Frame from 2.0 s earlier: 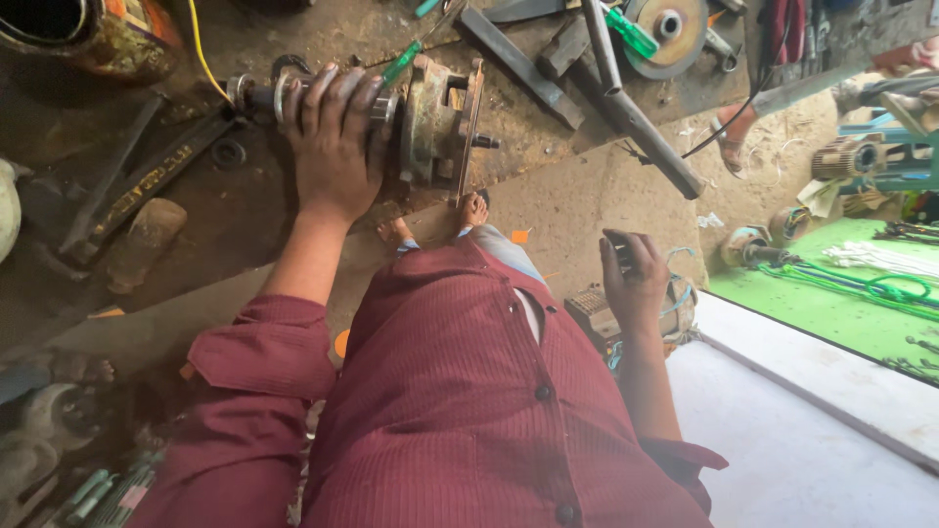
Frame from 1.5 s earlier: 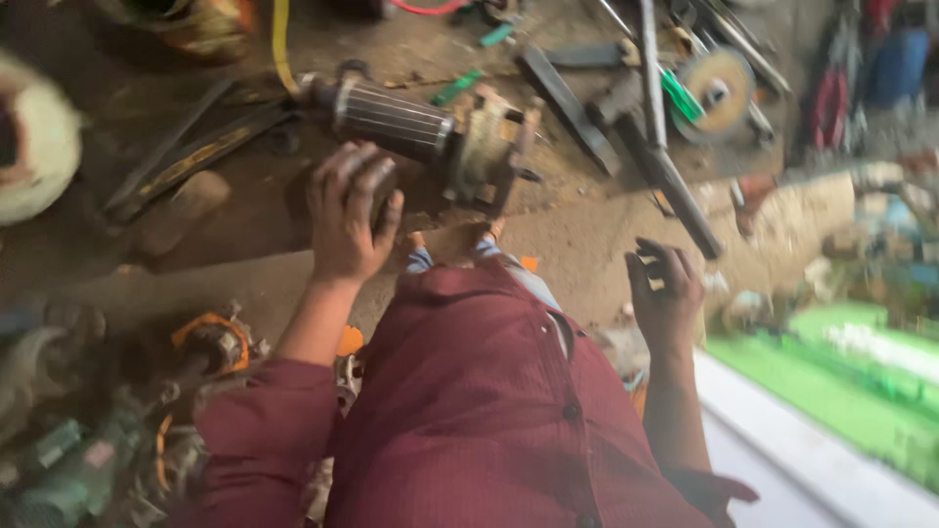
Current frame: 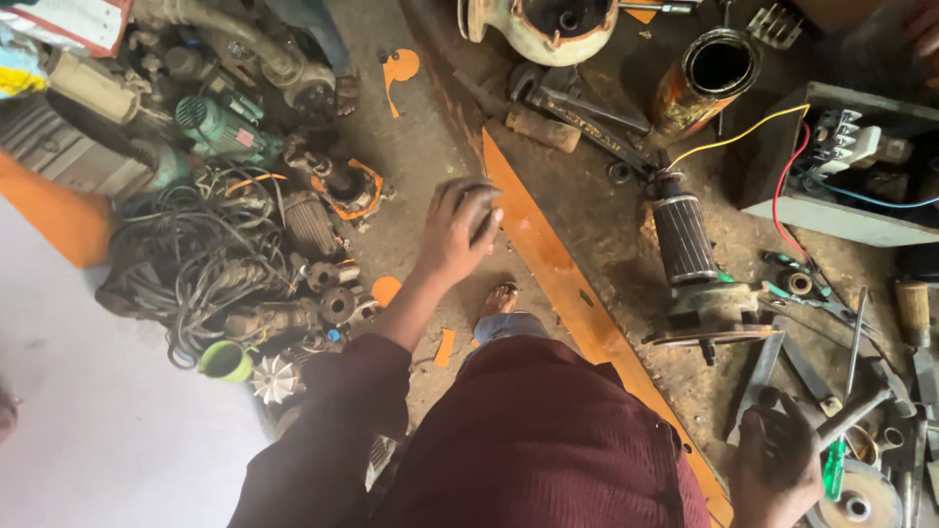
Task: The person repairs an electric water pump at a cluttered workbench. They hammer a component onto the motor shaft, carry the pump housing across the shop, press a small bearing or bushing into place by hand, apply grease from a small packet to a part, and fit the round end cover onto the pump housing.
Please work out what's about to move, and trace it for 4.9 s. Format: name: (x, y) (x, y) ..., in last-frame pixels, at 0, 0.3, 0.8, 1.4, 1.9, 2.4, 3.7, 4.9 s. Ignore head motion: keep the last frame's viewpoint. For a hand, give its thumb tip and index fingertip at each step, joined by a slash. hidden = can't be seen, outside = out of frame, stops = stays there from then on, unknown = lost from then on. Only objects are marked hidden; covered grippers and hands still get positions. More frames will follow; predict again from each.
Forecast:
small pink cardboard box: hidden hidden hidden hidden hidden hidden (449, 73) (732, 392)
left hand: (496, 214)/(492, 192) (486, 150)/(482, 127) (485, 140)/(484, 124) (497, 127)/(495, 121) (429, 66)/(428, 59) outside (436, 70)/(434, 33) (730, 419)/(780, 387)
right hand: (750, 413)/(780, 404) (753, 415)/(794, 409) (720, 407)/(766, 399) (665, 391)/(690, 382) (700, 359)/(714, 355) (693, 359)/(708, 358) (670, 364)/(697, 351) (735, 432)/(764, 401)

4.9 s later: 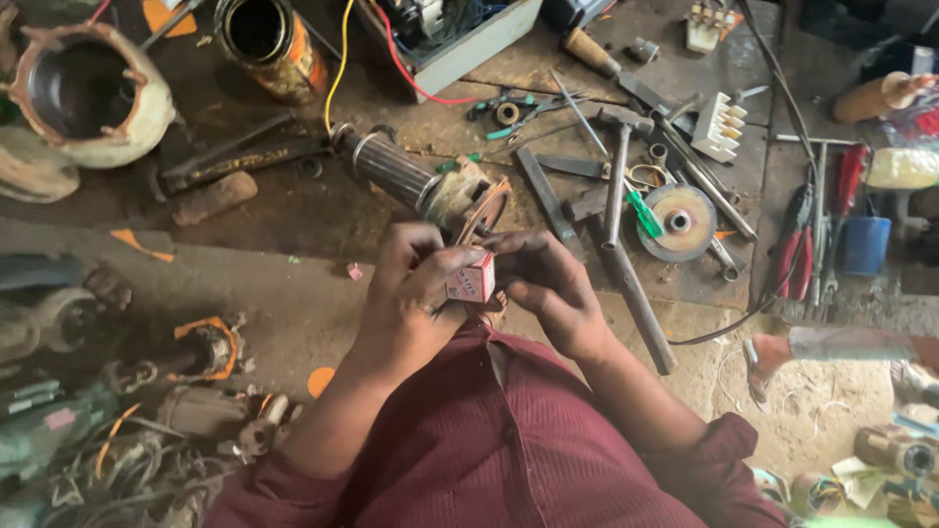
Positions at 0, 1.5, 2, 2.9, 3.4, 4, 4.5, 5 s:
small pink cardboard box: (471, 277) (447, 249) (453, 290) (435, 267) (459, 271) (464, 263) (449, 287) (352, 256)
black and silver spring shaft seal: hidden hidden hidden hidden hidden (368, 296) (388, 286) (406, 277)
left hand: (487, 298)/(474, 254) (379, 295)/(369, 275) (352, 321)/(349, 308) (337, 293)/(335, 276) (352, 313)/(388, 296) (360, 311)/(357, 275) (357, 325)/(369, 312) (283, 290)/(284, 233)
right hand: (509, 295)/(504, 254) (397, 313)/(420, 261) (381, 329)/(402, 291) (362, 309)/(365, 273) (396, 300)/(395, 280) (407, 318)/(392, 303) (438, 275)/(407, 259) (424, 295)/(423, 253)

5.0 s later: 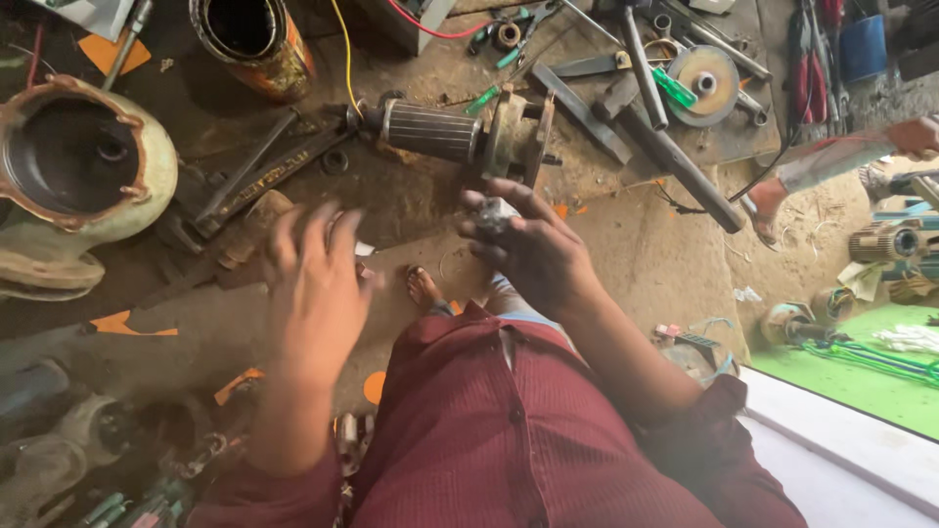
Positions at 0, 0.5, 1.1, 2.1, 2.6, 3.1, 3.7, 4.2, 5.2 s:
small pink cardboard box: (362, 249) (365, 345) stops
black and silver spring shaft seal: (493, 216) (508, 244) (543, 233) (620, 157) (651, 158) (619, 181) (583, 182) (551, 227) (532, 219)
clear plastic wrapper: (496, 213) (506, 243) (540, 230) (612, 149) (648, 159) (615, 187) (584, 185) (547, 233) (511, 204)
left hand: (376, 275)/(362, 214) (496, 261)/(478, 239) (515, 239)/(512, 226) (624, 184)/(631, 157) (643, 182)/(639, 155) (624, 194)/(612, 173) (603, 241)/(631, 236) (542, 262)/(539, 244) (331, 179)/(272, 149)
right hand: (522, 224)/(498, 187) (513, 268)/(514, 225) (534, 252)/(553, 215) (614, 182)/(628, 142) (639, 175)/(654, 135) (616, 191)/(622, 145) (569, 206)/(568, 160) (544, 255)/(539, 213) (537, 228)/(535, 191)

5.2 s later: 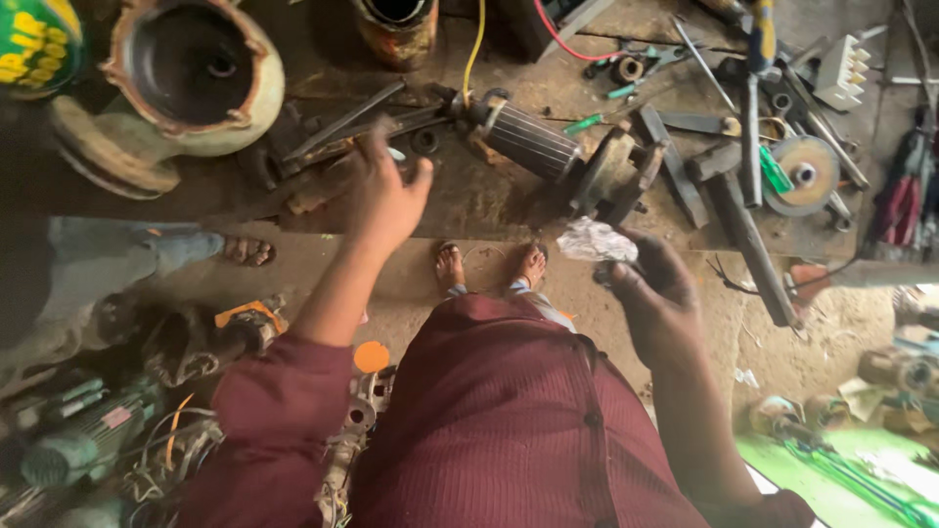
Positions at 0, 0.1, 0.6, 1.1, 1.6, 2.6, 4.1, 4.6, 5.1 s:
black and silver spring shaft seal: (610, 261) (606, 268) (512, 245) (514, 225) (613, 255) (711, 262) (822, 229) stops
clear plastic wrapper: (594, 241) (588, 245) (572, 279) (804, 198) hidden hidden hidden hidden hidden
small white and black seal ring: (395, 153) (374, 125) (418, 142) stops
left hand: (429, 161)/(387, 117) (444, 164)/(422, 138) (514, 217)/(538, 217) (521, 230)/(521, 211) (625, 269)/(607, 245) (713, 275)/(693, 244) (817, 250)/(810, 207) stops
right hand: (615, 272)/(622, 235) (610, 278)/(612, 233) (635, 307)/(644, 290) (823, 200)/(878, 181) outside outside (932, 195)/outside (923, 217)/(936, 219) (931, 214)/outside

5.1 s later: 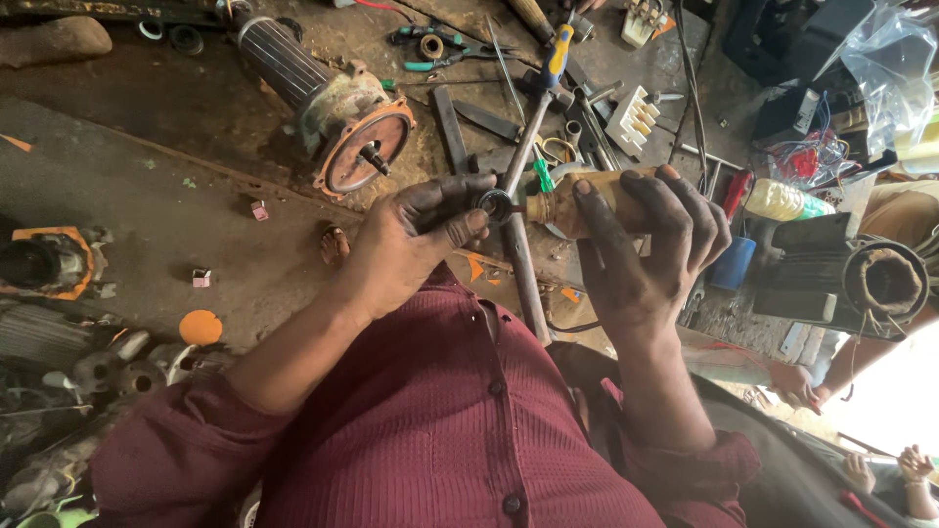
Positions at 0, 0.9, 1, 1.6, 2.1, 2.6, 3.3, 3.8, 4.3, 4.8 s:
black and silver spring shaft seal: (496, 205) (368, 213) (372, 213) (406, 204) (381, 182) (398, 183) (415, 201) (389, 186) (386, 179) (366, 177)
oil squeeze bottle with red tip: (602, 202) (696, 210) (683, 202) stops
left hand: (479, 223)/(490, 183) (338, 215)/(351, 188) (353, 226)/(358, 196) (391, 205)/(406, 208) (384, 198)/(375, 170) (367, 180)/(349, 153) (380, 155)/(376, 90) (367, 186)/(371, 113) (367, 191)/(337, 121) (358, 190)/(316, 151)
right hand: (593, 220)/(582, 194) (685, 214)/(719, 211) (672, 209)/(710, 203) (419, 218)/(417, 192) (400, 197)/(404, 189) (411, 188)/(413, 181) (429, 211)/(430, 205) (404, 202)/(406, 197) (410, 186)/(409, 185) (435, 130)/(436, 118)

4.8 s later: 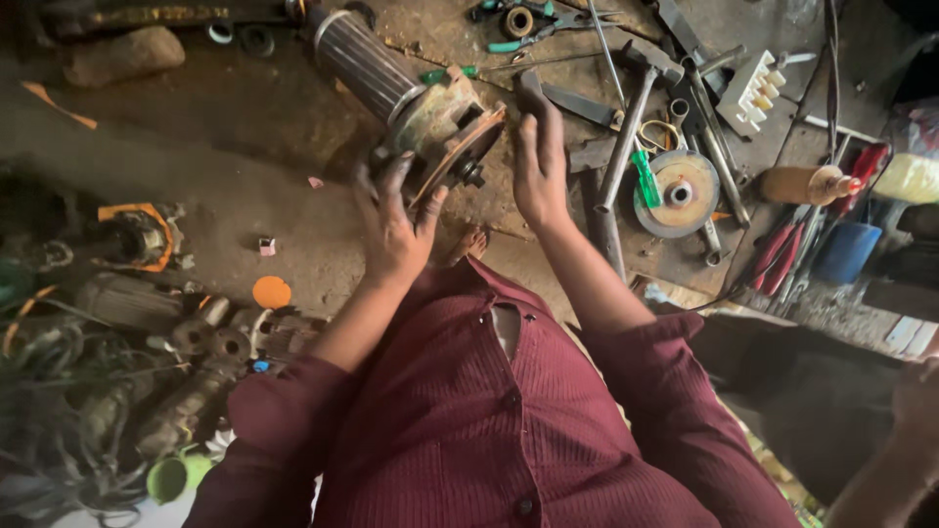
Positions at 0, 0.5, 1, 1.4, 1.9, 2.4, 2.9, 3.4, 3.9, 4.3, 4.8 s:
pump rotor with round end bracket: (408, 107) (419, 103) (424, 108) (428, 114) (429, 114) (430, 117) (429, 115) (428, 115) (431, 102) (430, 99) (475, 78)
black and silver spring shaft seal: (469, 172) (469, 172) (447, 188) (447, 185) (447, 185) (451, 188) (447, 188) (447, 189) (455, 177) (449, 177) (486, 91)
left hand: (445, 193)/(403, 156) (408, 180)/(372, 149) (442, 200)/(371, 175) (441, 195)/(380, 180) (447, 196)/(372, 179) (444, 200)/(373, 179) (437, 199)/(378, 185) (435, 196)/(363, 184) (449, 188)/(367, 174) (430, 175)/(374, 94) (410, 59)/outside
right hand: (526, 120)/(523, 102) (490, 160)/(492, 144) (452, 198)/(496, 145) (456, 191)/(495, 150) (455, 191)/(491, 159) (463, 187)/(494, 163) (454, 190)/(488, 163) (444, 191)/(494, 158) (456, 179)/(502, 144) (498, 162)/(507, 143) (601, 70)/(579, 99)

